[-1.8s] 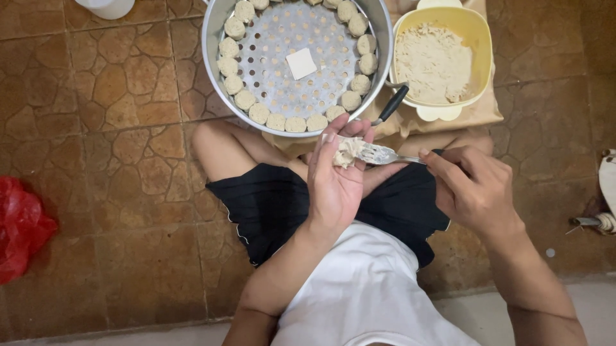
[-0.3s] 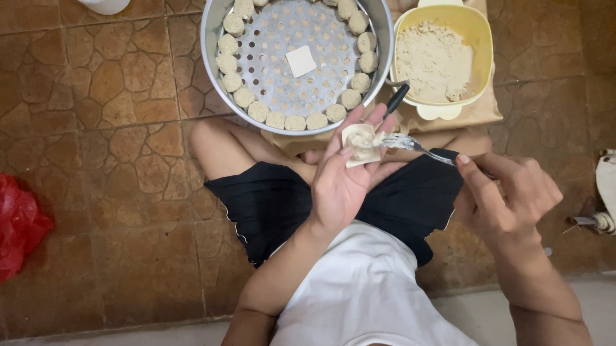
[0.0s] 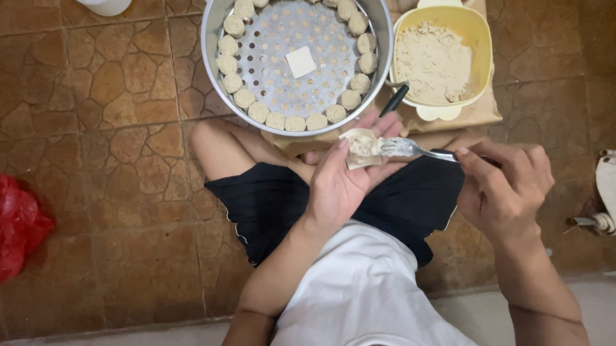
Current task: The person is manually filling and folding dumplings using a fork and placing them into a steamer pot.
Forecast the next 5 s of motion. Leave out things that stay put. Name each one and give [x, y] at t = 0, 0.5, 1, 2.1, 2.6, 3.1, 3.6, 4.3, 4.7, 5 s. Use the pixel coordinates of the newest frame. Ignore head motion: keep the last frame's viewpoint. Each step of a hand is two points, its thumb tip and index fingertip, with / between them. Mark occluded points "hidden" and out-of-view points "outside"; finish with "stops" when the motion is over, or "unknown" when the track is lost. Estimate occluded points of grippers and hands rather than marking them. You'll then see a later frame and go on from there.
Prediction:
metal fork: [433, 154] [431, 160] [430, 162] [427, 157] [416, 168] [430, 160] [438, 153] [472, 94] [478, 99] [485, 99]
dumpling wrapper with filling: [362, 148] [358, 153] [361, 150] [355, 145] [352, 143] [351, 144] [348, 142] [353, 140] [360, 142] [366, 145]
left hand: [347, 141]/[375, 111] [348, 146]/[363, 122] [344, 143]/[370, 117] [340, 140]/[358, 113] [339, 141]/[355, 112] [335, 141]/[354, 114] [331, 139]/[352, 111] [335, 134]/[360, 107] [346, 138]/[366, 111] [347, 139]/[351, 110]
right hand: [472, 146]/[462, 151] [463, 153]/[463, 149] [461, 150]/[458, 160] [460, 159]/[441, 152] [454, 169]/[431, 162] [461, 165]/[447, 154] [472, 158]/[460, 148] [477, 112]/[479, 94] [458, 132]/[462, 100] [364, 169]/[378, 118]

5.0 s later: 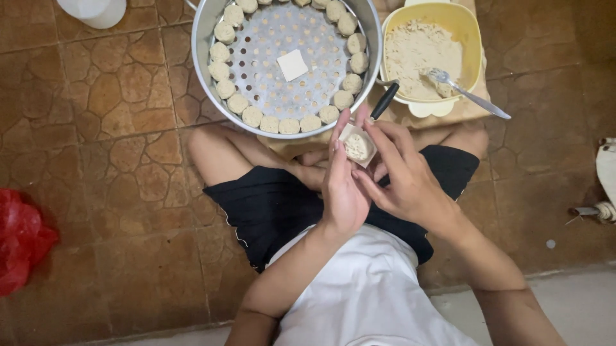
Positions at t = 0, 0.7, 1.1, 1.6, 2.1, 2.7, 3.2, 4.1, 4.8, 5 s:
dumpling wrapper with filling: [357, 145] [375, 143] [372, 148] [371, 148] [369, 150] [375, 154] [373, 158] [369, 152] stops
left hand: [338, 141]/[341, 111] [358, 162]/[358, 126] [363, 163]/[347, 146] [363, 158]/[355, 158] [361, 164]/[353, 161] [358, 166]/[350, 156] [362, 162]/[352, 154] [363, 167]/[360, 164] [359, 165]/[353, 158] [361, 162]/[357, 158]
right hand: [357, 170]/[366, 119] [379, 160]/[378, 118] [373, 169]/[371, 123] [376, 164]/[374, 117] [372, 164]/[371, 120] [381, 168]/[374, 122] [379, 173]/[368, 123] [366, 180]/[379, 126] [369, 171]/[381, 123] [368, 167]/[387, 118]

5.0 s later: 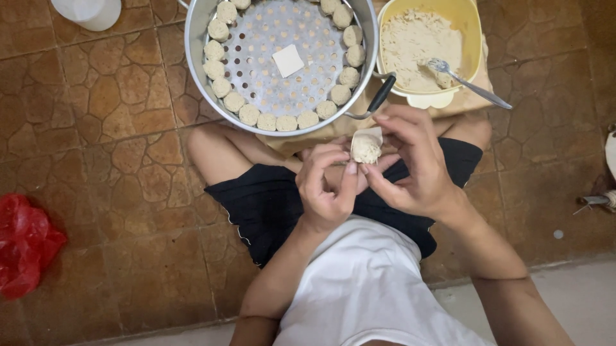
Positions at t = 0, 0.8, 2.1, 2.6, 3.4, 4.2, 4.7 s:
dumpling wrapper with filling: [366, 147] [363, 152] [368, 147] [361, 146] [370, 147] [366, 157] [352, 160]
left hand: [354, 159]/[350, 155] [352, 160]/[348, 157] [352, 159]/[352, 151] [352, 155]/[346, 152] [363, 162]/[361, 160] [340, 157]/[346, 155] [316, 118]/[352, 132]
right hand: [361, 164]/[379, 114] [367, 167]/[384, 113] [363, 165]/[392, 110] [361, 161]/[387, 103] [368, 163]/[398, 107] [371, 168]/[391, 106] [361, 164]/[349, 127]

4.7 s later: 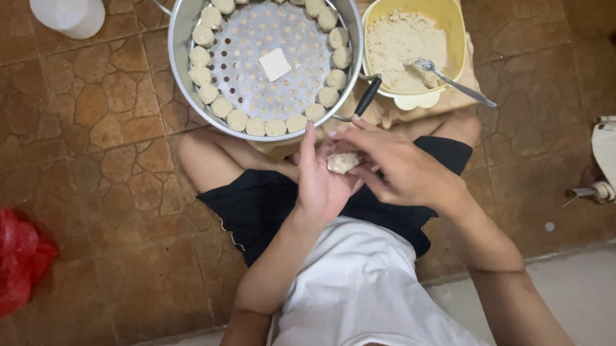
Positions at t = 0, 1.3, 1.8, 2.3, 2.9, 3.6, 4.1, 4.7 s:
metal fork: [454, 85] [447, 72] [456, 54] [458, 35] [452, 38] [443, 40] stops
dumpling wrapper with filling: [344, 162] [320, 90] [324, 95] [329, 91] [326, 92] [323, 90] [321, 95] [322, 95]
left hand: [306, 122]/[343, 134] [298, 56]/[322, 62] [304, 62]/[332, 65] [311, 61]/[336, 63] [311, 61]/[331, 64] [309, 60]/[327, 61] [307, 63]/[328, 66] [308, 65]/[327, 66]
right hand: [353, 166]/[338, 130] [446, 89]/[459, 63] [481, 68]/[472, 71] [469, 42]/[471, 35] [463, 40]/[467, 37] [445, 47]/[447, 49] [435, 46]/[444, 53] [433, 49]/[443, 50]

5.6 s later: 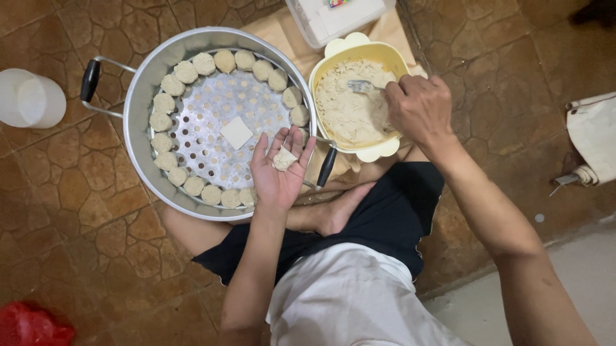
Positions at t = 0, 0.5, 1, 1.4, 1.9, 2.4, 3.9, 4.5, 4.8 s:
metal fork: [387, 89] [388, 91] [389, 91] [391, 90] [391, 89] [405, 99] [321, 235] stops
dumpling wrapper with filling: [284, 159] [284, 160] [284, 161] [285, 162] [285, 163] [287, 178] [276, 258] [273, 256] [277, 245]
left hand: [263, 133]/[282, 130] [263, 135]/[283, 132] [263, 136]/[283, 133] [264, 136]/[284, 133] [267, 139]/[285, 131] [283, 162]/[288, 143] [224, 248]/[268, 209] [219, 247]/[259, 210] [253, 220]/[264, 201]
right hand: [389, 84]/[397, 96] [392, 86]/[397, 95] [392, 90]/[398, 93] [395, 89]/[400, 93] [398, 88]/[402, 93] [414, 102]/[413, 105] [346, 221]/[319, 226] [347, 224]/[319, 228] [344, 230]/[322, 233]

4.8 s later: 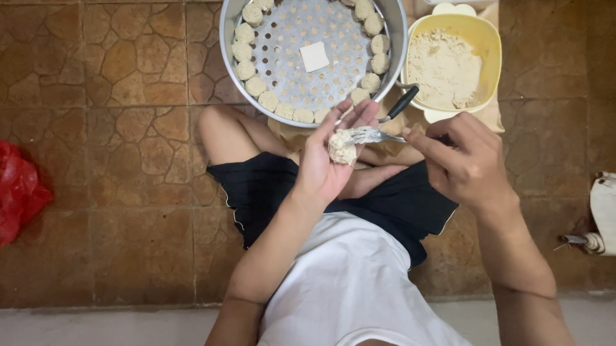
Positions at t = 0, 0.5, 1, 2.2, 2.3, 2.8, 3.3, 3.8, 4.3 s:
metal fork: [399, 139] [404, 145] [415, 141] [429, 146] [428, 147] [424, 146] [415, 155] [426, 151] [423, 154]
dumpling wrapper with filling: [342, 149] [343, 152] [351, 148] [351, 147] [350, 147] [351, 149] [346, 149] [362, 143] [358, 147]
left hand: [334, 112]/[348, 101] [337, 114]/[360, 110] [337, 113]/[359, 103] [344, 123]/[339, 90] [344, 127]/[338, 90] [354, 117]/[371, 90] [344, 129]/[348, 93] [355, 117]/[380, 98] [342, 114]/[368, 105]
right hand: [426, 140]/[407, 133] [436, 138]/[415, 138] [444, 137]/[427, 130] [459, 138]/[445, 139] [453, 139]/[443, 142] [451, 141]/[433, 134] [437, 164]/[424, 147] [451, 149]/[439, 142] [447, 156]/[434, 148]

